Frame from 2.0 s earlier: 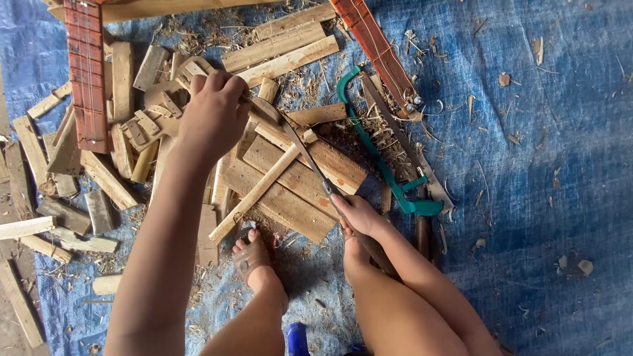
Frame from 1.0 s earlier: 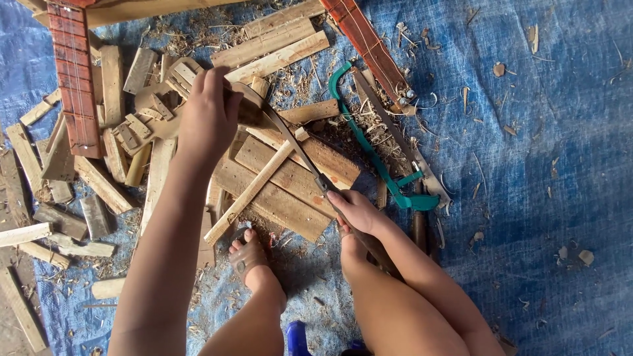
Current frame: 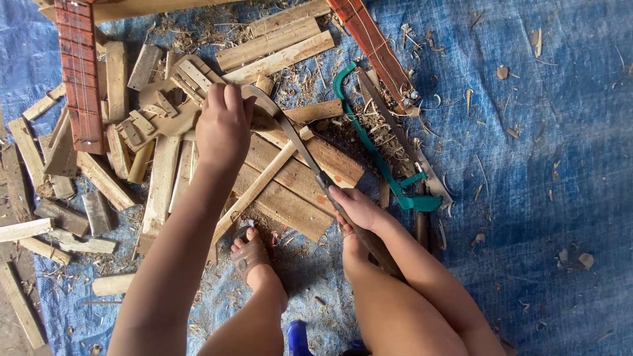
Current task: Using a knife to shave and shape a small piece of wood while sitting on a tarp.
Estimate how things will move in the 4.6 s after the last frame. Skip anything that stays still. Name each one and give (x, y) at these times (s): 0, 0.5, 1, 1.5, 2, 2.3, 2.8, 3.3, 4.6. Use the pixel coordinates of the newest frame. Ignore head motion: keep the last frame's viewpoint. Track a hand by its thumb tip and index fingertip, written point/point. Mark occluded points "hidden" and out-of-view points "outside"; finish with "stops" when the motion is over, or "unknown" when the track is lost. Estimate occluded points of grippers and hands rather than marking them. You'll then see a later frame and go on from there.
pointed wood piece: (257, 117) (257, 116) (259, 121) (251, 121) (264, 122) (269, 120) (269, 123) (269, 120) (219, 138)
left hand: (254, 97)/(234, 94) (245, 100)/(230, 101) (253, 107)/(234, 109) (243, 104)/(223, 105) (266, 109)/(248, 108) (270, 109)/(255, 108) (271, 109)/(254, 110) (269, 104)/(253, 102) (177, 126)/(173, 127)

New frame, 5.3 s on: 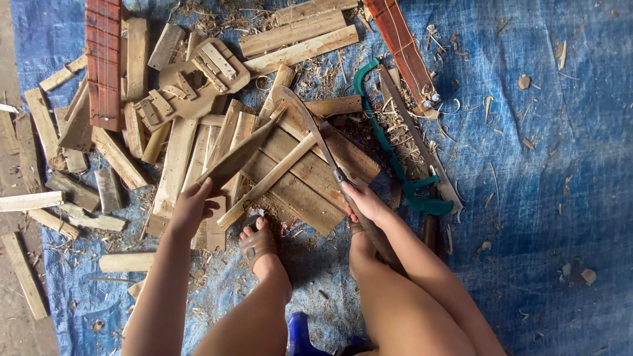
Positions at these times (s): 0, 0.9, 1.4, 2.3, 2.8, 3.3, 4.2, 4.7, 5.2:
long curved knife: (332, 165) (313, 179) (311, 189) (314, 179) (313, 178) (320, 174) (310, 176) (321, 171) (317, 175)
pointed wood piece: (237, 158) (231, 156) (253, 156) (254, 156) (253, 153) (253, 154) (245, 150) (252, 150) (252, 151)
left hand: (212, 177)/(215, 184) (206, 167)/(209, 176) (236, 165)/(234, 177) (240, 167)/(238, 178) (240, 161)/(239, 174) (240, 164)/(239, 178) (221, 158)/(226, 173) (234, 158)/(242, 174) (239, 158)/(238, 173)
right hand: (341, 183)/(343, 201) (333, 203)/(341, 205) (328, 211)/(339, 210) (329, 202)/(335, 211) (329, 201)/(337, 204) (333, 196)/(338, 207) (325, 200)/(332, 207) (331, 194)/(341, 206) (330, 199)/(339, 213)

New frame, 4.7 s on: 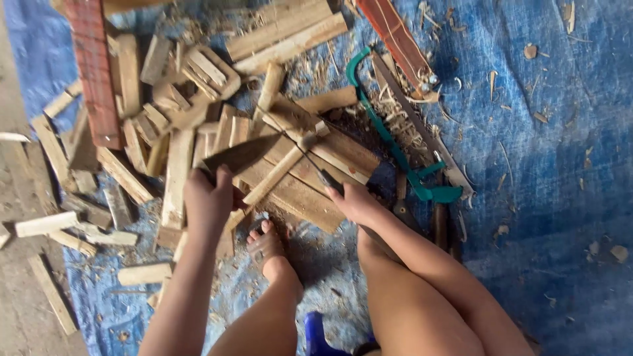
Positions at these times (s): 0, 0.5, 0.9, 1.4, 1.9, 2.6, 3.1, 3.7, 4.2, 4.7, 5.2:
long curved knife: (316, 168) (313, 172) (317, 173) (319, 169) (329, 165) (330, 166) (336, 164) (341, 164) stops
pointed wood piece: (238, 156) (238, 157) (233, 162) (238, 162) (248, 153) (251, 134) (244, 139) (283, 131) (290, 144) (262, 152) (261, 162)
left hand: (221, 166)/(232, 181) (225, 166)/(227, 181) (212, 172)/(219, 178) (211, 175)/(218, 181) (231, 167)/(217, 158) (239, 141)/(221, 134) (246, 145)/(227, 138) (285, 138)/(273, 128) (288, 157)/(279, 143) (270, 174)/(259, 164) (257, 204)/(247, 185)
right hand: (328, 191)/(341, 202) (328, 195)/(339, 208) (332, 196)/(343, 209) (332, 193)/(343, 201) (343, 188)/(349, 204) (345, 192)/(351, 209) (349, 190)/(353, 207) stops

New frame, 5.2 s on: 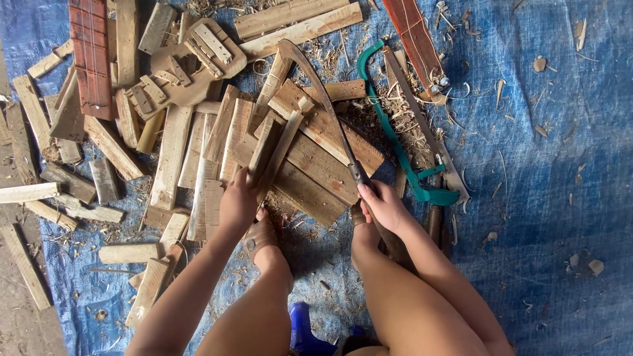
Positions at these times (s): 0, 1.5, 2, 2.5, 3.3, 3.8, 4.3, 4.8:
long curved knife: (352, 159) (347, 164) (342, 164) (317, 167) (315, 163) (318, 161) (310, 164) (321, 161)
pointed wood piece: (263, 148) (279, 123) (276, 119) (267, 126) (267, 131) (266, 132) (268, 138) (266, 138)
left hand: (255, 191)/(247, 170) (254, 136)/(257, 128) (261, 104)/(254, 97) (237, 115)/(237, 127) (237, 127)/(237, 141) (240, 131)/(237, 147) (243, 136)/(239, 151) (241, 137)/(239, 151)
right hand: (359, 184)/(359, 199) (356, 194)/(361, 212) (355, 196)/(357, 201) (339, 197)/(343, 202) (336, 195)/(349, 194) (333, 190)/(345, 196) (333, 192)/(347, 190) (339, 193)/(352, 185)

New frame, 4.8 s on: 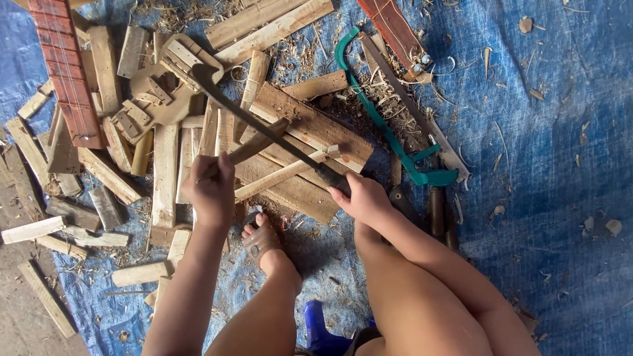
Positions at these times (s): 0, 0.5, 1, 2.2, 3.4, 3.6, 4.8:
long curved knife: (310, 162) (314, 157) (307, 162) (316, 163) (318, 156) (320, 157) (338, 154)
pointed wood piece: (247, 149) (248, 156) (248, 157) (248, 161) (251, 155) (243, 152) (197, 174)
long thin wooden strip: (277, 177) (277, 177) (277, 177) (277, 177) (277, 177) (277, 177) (257, 193)
left hand: (222, 153)/(221, 167) (215, 169)/(221, 179) (219, 171)/(223, 180) (220, 171)/(225, 181) (219, 169)/(223, 179) (200, 164)/(207, 174) (258, 216)/(238, 199)
right hand: (332, 192)/(345, 182) (324, 184)/(338, 189) (324, 186)/(338, 192) (331, 182)/(341, 195) (333, 180)/(345, 191) (333, 181)/(344, 194) (350, 177)/(354, 189)

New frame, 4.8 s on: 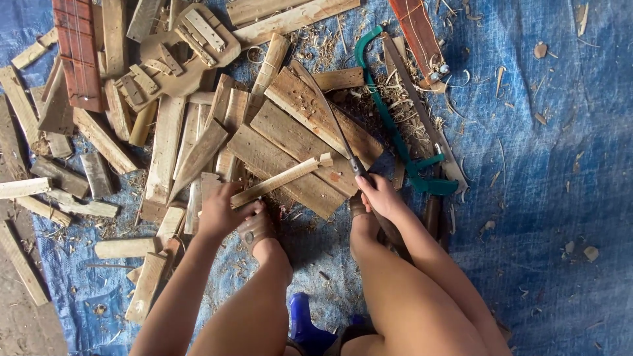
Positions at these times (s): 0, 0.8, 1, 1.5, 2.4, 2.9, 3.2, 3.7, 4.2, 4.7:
long curved knife: (349, 153) (352, 152) (355, 147) (360, 135) (356, 136) (382, 114) (356, 138) (362, 146) stops
long thin wooden strip: (275, 182) (281, 162) (284, 145) (285, 135) (295, 132) (293, 131) (294, 136) (294, 139) stops
left hand: (261, 206)/(242, 186) (272, 175)/(262, 175) (277, 158)/(266, 158) (279, 149)/(271, 146) (283, 147)/(273, 144) (283, 147)/(273, 146) (284, 147)/(273, 146) (282, 150)/(271, 149) stops
right hand: (359, 177)/(361, 190) (363, 178)/(364, 190) (364, 172)/(366, 184) (367, 157)/(369, 176) (357, 157)/(371, 171) (386, 141)/(382, 155) (361, 159)/(368, 177) (372, 165)/(370, 186) (370, 161)/(374, 177) (369, 162)/(369, 185)

